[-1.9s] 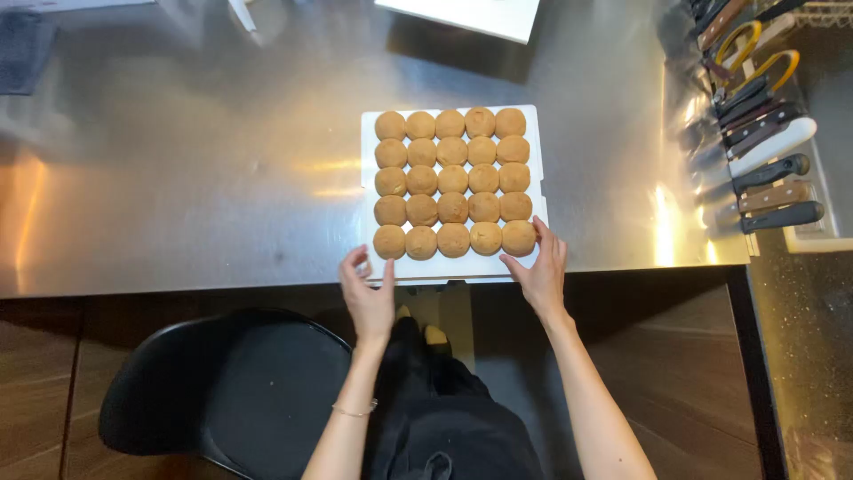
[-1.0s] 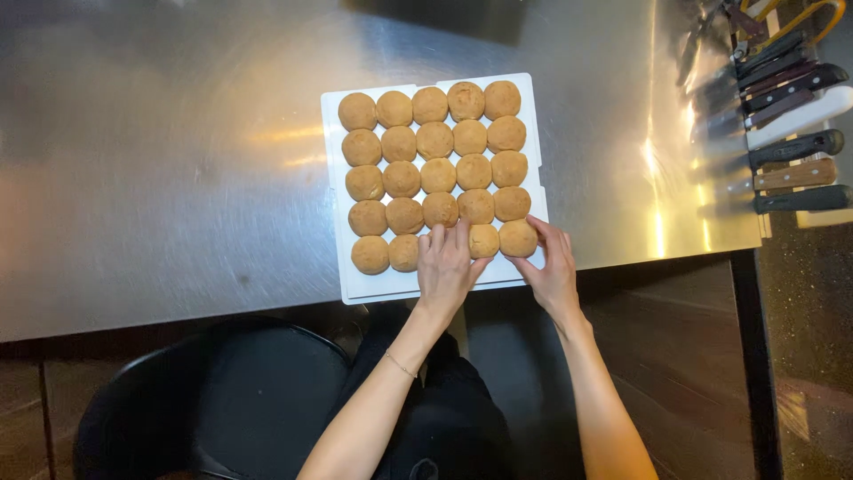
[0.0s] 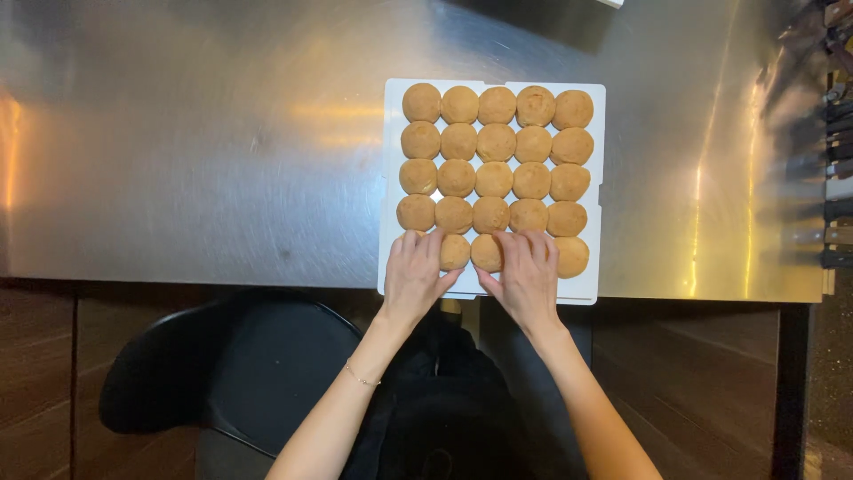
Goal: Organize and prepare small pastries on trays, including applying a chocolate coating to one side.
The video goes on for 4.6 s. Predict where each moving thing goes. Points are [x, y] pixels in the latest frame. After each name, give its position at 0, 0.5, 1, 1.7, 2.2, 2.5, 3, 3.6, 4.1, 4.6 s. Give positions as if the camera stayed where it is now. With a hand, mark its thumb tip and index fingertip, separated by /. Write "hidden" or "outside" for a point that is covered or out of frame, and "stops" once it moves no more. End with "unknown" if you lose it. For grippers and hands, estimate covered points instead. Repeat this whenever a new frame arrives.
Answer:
left hand: [459, 274]/[442, 228] [449, 275]/[417, 240] [405, 219]/[403, 206] [406, 247]/[408, 231] [410, 247]/[416, 228] [410, 247]/[414, 230] [453, 298]/[417, 234] [461, 301]/[423, 243] [453, 283]/[434, 248] [437, 232]/[416, 204]
right hand: [478, 269]/[496, 232] [479, 257]/[501, 228] [448, 231]/[468, 198] [482, 281]/[493, 272] [599, 276]/[625, 264] [563, 271]/[603, 245] [606, 288]/[622, 275] [541, 297]/[550, 284] [544, 305]/[548, 291] [539, 278]/[543, 264]

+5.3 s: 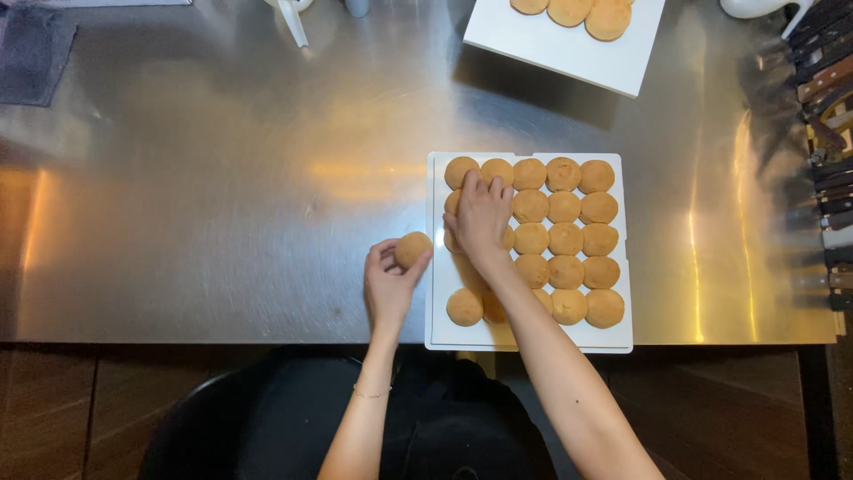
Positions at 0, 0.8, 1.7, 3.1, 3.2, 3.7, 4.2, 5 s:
round golden pastry: [413, 249] [460, 211] [454, 212] [454, 212] [454, 212] [454, 212] [454, 212] [456, 179]
round golden pastry: [457, 204] [553, 284] [448, 257] [446, 266] stops
left hand: [430, 257]/[401, 243] [467, 216]/[437, 195] [450, 256]/[429, 244] [460, 338]/[425, 286] [458, 335]/[425, 284] [507, 336]/[490, 286] [424, 289]/[410, 257] [472, 186]/[440, 164]
right hand: [444, 218]/[469, 185] [534, 286]/[566, 268] [519, 274]/[521, 263] [597, 335]/[607, 319] [591, 335]/[602, 318] [575, 347]/[568, 331] [600, 329]/[605, 315] [485, 144]/[486, 131]

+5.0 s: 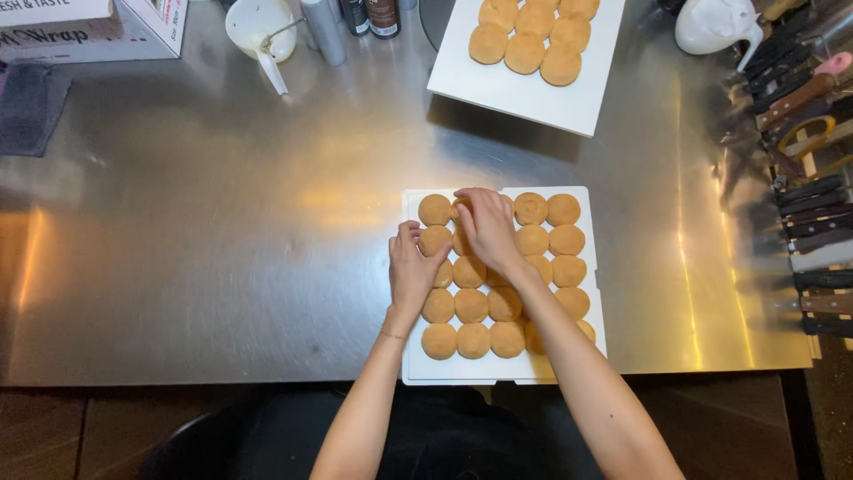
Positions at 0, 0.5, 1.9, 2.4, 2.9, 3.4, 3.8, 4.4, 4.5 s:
round golden pastry: [436, 241] [433, 261] [433, 261] hidden hidden hidden hidden hidden hidden
left hand: [452, 246]/[419, 226] [435, 230]/[415, 216] [615, 410]/[621, 374] outside outside outside unknown
right hand: [461, 205]/[462, 192] [459, 205]/[455, 192] outside outside outside outside outside outside outside

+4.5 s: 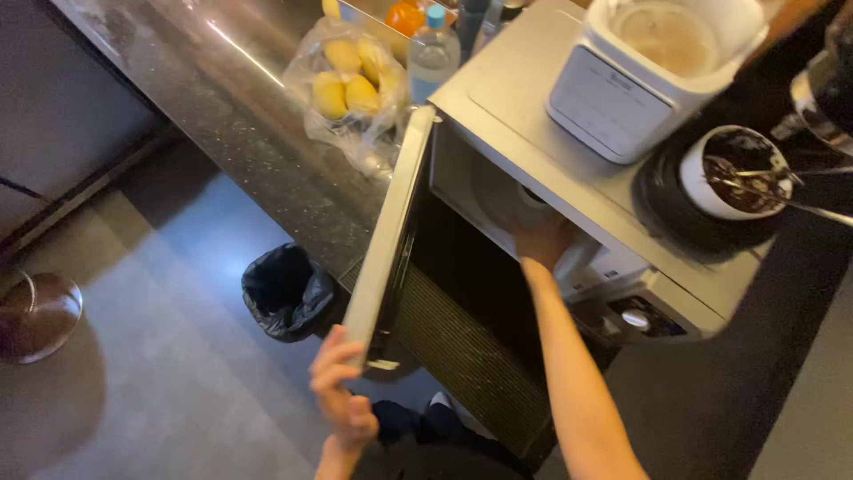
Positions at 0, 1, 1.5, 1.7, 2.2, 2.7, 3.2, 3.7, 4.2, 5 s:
white bowl of melted chocolate: hidden [505, 377] [541, 436] [518, 380] [483, 321] [439, 343] [243, 369] outside outside outside
long metal spoon: [793, 204] [793, 204] [793, 204] [793, 204] [796, 232] [505, 377] [232, 382] outside outside outside
microwave door: [393, 240] [320, 238] [320, 238] [320, 238] [320, 238] [320, 238] [320, 238] hidden hidden hidden
left hand: [365, 397]/[357, 366] [446, 329]/[492, 350] [479, 375]/[517, 391] [460, 358]/[505, 357] [425, 336]/[471, 310] [380, 371]/[421, 331] [164, 415]/[235, 354] outside outside outside
right hand: [511, 218]/[564, 202] [494, 434]/[521, 327] outside/[538, 369] [786, 252]/[780, 246] [844, 296]/[816, 274] [573, 391]/[552, 371] [299, 335]/[304, 341] [418, 177]/[410, 177] [275, 51]/[270, 61] outside

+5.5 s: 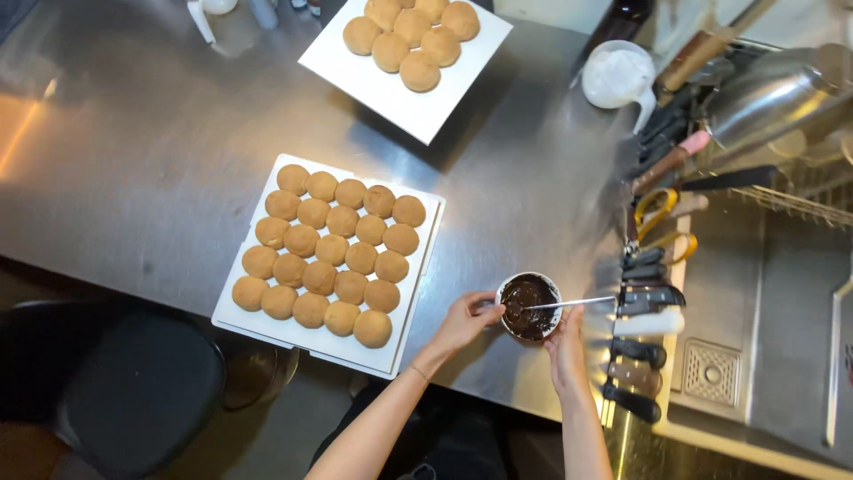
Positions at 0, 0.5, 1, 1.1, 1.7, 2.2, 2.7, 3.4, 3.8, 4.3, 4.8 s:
large white tray of pastries: [329, 261] [329, 261] [319, 213] [288, 192] [205, 88] stops
small white board with nine pastries: [407, 48] [407, 48] [407, 48] [407, 48] [439, 62] [400, 177] [393, 173] [429, 132] stops
white bowl of melted chocolate: [529, 307] [534, 130] stops
long metal spoon: [566, 304] [563, 215] [563, 215] [563, 215] [563, 215] [563, 215] [563, 215] [539, 189] [533, 203] [555, 206] [567, 204]
round golden pastry: hidden outside outside outside outside outside outside outside [375, 140] [375, 134] [340, 104]
left hand: [502, 307]/[504, 297] [303, 277]/[324, 258] [209, 246]/[209, 236] [174, 225]/[181, 218] [114, 156]/[132, 149] [325, 207]/[345, 208] [294, 214]/[297, 212] [354, 157]/[338, 145] [371, 175]/[355, 139] [375, 162]/[356, 137] [312, 108]/[335, 117]
right hand: [583, 310]/[550, 305] [481, 295]/[463, 291] [437, 276]/[424, 276] [401, 258]/[390, 257] [482, 127]/[482, 124] [462, 263]/[463, 255] [561, 296]/[536, 285] [549, 179]/[539, 187] [532, 225]/[536, 221] [580, 216]/[564, 220] [585, 229]/[579, 227]

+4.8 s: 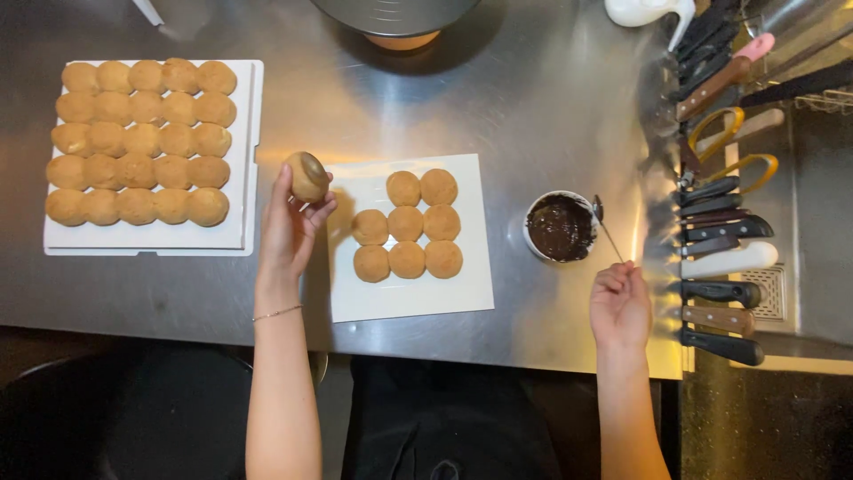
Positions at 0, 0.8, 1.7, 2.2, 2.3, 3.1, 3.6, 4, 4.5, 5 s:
long metal spoon: [610, 240] [415, 200] [473, 197] [581, 244] [607, 257] [614, 287] [623, 277] [504, 239] [482, 233] [510, 227]
round golden pastry: [307, 177] [329, 163] [367, 173] [415, 197] [417, 201] [423, 207] [428, 214] stops
round golden pastry: [404, 188] [404, 188] [404, 188] [404, 188] [404, 188] [427, 203] [380, 157] [395, 179] stops
left hand: [278, 169]/[312, 168] [331, 169]/[350, 165] [384, 176]/[374, 169] [435, 212]/[412, 184] [433, 216]/[409, 187] [428, 221]/[413, 187] [337, 144]/[380, 143] [375, 171]/[395, 169] [396, 174]/[398, 161] [413, 183]/[400, 158]
right hand: [632, 267]/[625, 266] [435, 228]/[436, 223] [534, 205]/[513, 211] [642, 267]/[611, 262] [668, 284]/[636, 277] [657, 303]/[632, 296] [658, 301]/[640, 298] [527, 257]/[521, 253] [496, 256]/[498, 253] [548, 239]/[535, 237]

